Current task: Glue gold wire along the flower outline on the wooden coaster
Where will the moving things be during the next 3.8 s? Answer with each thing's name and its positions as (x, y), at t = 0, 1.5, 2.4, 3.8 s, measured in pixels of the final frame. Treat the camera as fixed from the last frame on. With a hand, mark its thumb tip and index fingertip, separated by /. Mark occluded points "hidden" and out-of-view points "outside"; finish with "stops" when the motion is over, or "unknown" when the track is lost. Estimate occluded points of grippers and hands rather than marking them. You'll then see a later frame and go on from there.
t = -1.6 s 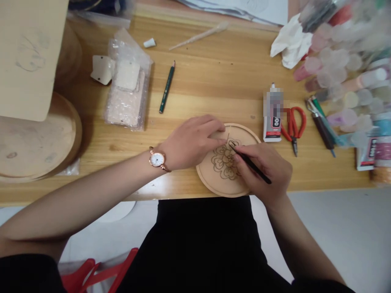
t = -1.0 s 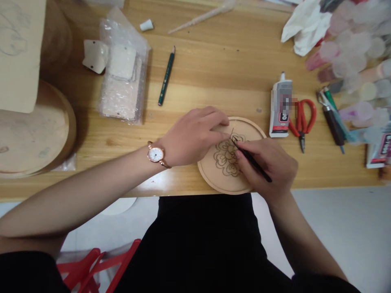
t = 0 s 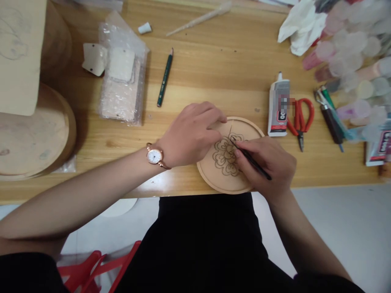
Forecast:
left hand: (217, 134)/(215, 142) (218, 131)/(226, 133) (218, 133)/(217, 140) (218, 141)/(223, 143)

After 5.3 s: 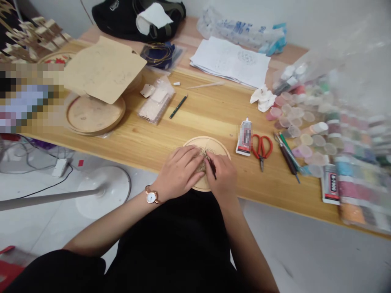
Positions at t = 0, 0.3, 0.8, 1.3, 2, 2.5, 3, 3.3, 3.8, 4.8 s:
left hand: (203, 171)/(204, 156) (210, 175)/(207, 154) (210, 175)/(207, 154) (211, 174)/(207, 153) (212, 173)/(206, 153) (211, 173)/(206, 153) (205, 158)/(205, 140) (199, 159)/(206, 146) (199, 159)/(205, 151) (202, 157)/(204, 152)

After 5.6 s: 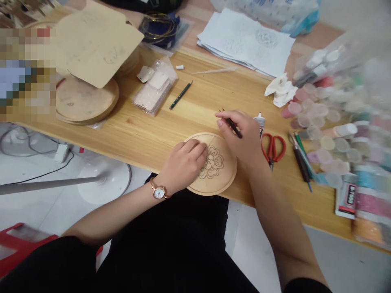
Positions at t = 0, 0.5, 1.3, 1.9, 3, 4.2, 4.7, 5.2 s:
black tweezers: (232, 125) (242, 124) (232, 125) (233, 125) (260, 114) (243, 120) (247, 125) (250, 126)
right hand: (221, 122)/(216, 118) (233, 121)/(231, 110) (240, 125)/(226, 120) (249, 127)/(247, 122) (261, 115)/(262, 99) (248, 121)/(241, 113) (237, 128)/(238, 127) (234, 131)/(233, 130)

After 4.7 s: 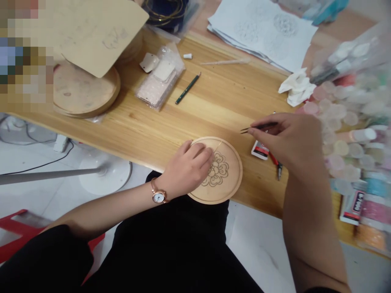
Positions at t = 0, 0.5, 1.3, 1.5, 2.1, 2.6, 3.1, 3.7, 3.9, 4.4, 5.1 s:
black tweezers: (260, 127) (262, 128) (239, 153) (240, 151) stops
right hand: (248, 130)/(249, 128) (244, 132)/(243, 131) (226, 155)/(215, 153) (225, 154)/(216, 152) (226, 154)/(216, 151) stops

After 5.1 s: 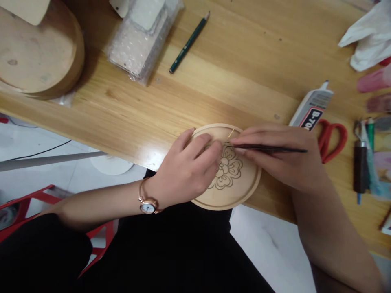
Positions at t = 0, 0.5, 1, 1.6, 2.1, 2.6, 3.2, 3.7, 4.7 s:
black tweezers: (268, 148) (266, 147) (311, 142) (241, 166) (238, 164) (237, 161) (238, 159) stops
right hand: (240, 149)/(228, 146) (240, 150)/(229, 146) (266, 142)/(251, 146) (247, 158)/(225, 148) (245, 157)/(224, 145) (245, 156)/(224, 146) (245, 154)/(222, 145) (247, 153)/(223, 145) (246, 147)/(221, 143)

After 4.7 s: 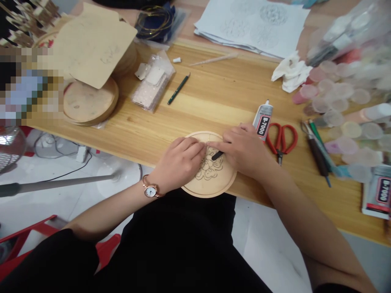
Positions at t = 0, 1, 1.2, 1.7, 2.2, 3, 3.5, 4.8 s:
left hand: (205, 157)/(207, 152) (206, 160)/(206, 151) (207, 159)/(204, 154) (205, 157)/(206, 150) (199, 152)/(205, 146) (212, 179)/(209, 157) (216, 181)/(209, 155) (201, 158)/(201, 143)

